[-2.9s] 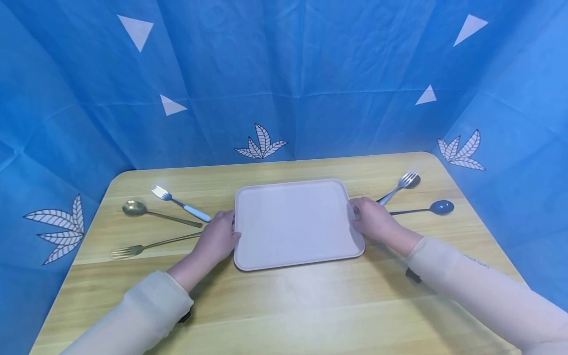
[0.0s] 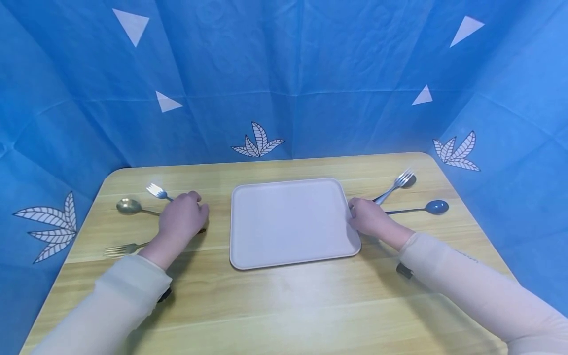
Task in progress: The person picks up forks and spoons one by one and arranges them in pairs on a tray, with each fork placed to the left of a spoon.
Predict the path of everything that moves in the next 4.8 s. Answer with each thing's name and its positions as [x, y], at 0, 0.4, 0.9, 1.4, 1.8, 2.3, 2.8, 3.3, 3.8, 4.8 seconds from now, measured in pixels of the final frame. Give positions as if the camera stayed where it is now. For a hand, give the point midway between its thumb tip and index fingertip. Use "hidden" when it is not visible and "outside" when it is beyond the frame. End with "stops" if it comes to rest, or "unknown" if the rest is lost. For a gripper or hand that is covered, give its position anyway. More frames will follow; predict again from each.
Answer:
fork with light blue handle: [172, 200] [172, 200] [172, 200] [175, 202] [176, 202] [176, 202] [179, 201] [187, 199] [192, 200] [203, 199]
left hand: [196, 203] [186, 200] [177, 204] [175, 207] [173, 207] [172, 206] [179, 207] [185, 206] [189, 205] [199, 207]

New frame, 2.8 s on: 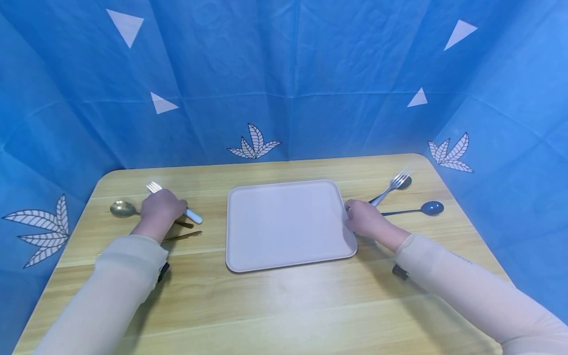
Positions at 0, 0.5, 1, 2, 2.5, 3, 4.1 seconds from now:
fork with light blue handle: [175, 203] [182, 201] [187, 202] [199, 202] [208, 205] [214, 207] [226, 211]
left hand: [174, 209] [181, 208] [184, 207] [195, 209] [203, 211] [208, 213] [218, 219]

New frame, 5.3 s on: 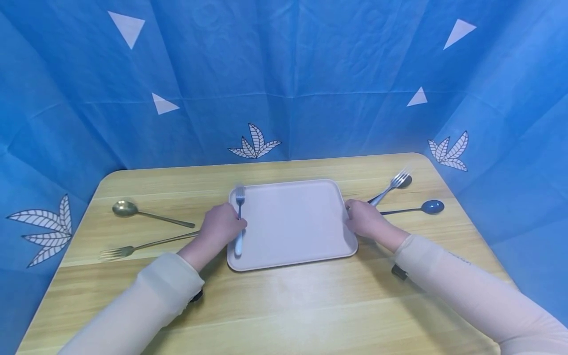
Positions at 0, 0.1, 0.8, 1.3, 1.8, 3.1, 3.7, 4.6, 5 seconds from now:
left hand: [235, 227] [236, 228] [238, 231] [240, 231] [240, 231] [239, 228] [232, 221] [213, 216] [204, 214]

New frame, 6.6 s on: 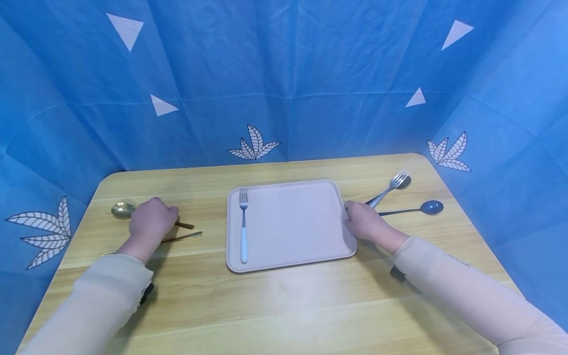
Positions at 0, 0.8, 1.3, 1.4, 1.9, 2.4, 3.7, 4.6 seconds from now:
gold spoon: [150, 217] [149, 218] [148, 218] [148, 218] [148, 218] [149, 218] [163, 211] [171, 209]
left hand: [163, 215] [157, 219] [150, 220] [148, 219] [145, 223] [138, 220] [155, 215] [164, 212]

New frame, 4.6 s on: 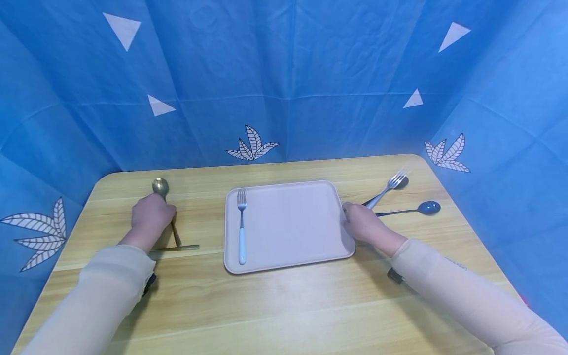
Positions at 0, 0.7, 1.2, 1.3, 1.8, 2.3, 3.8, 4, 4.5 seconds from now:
gold spoon: [168, 210] [174, 211] [179, 211] [180, 211] [183, 213] [191, 213] [214, 217] [218, 218] [224, 220]
left hand: [161, 213] [168, 212] [173, 212] [173, 212] [175, 213] [184, 214] [207, 217] [211, 218] [218, 219]

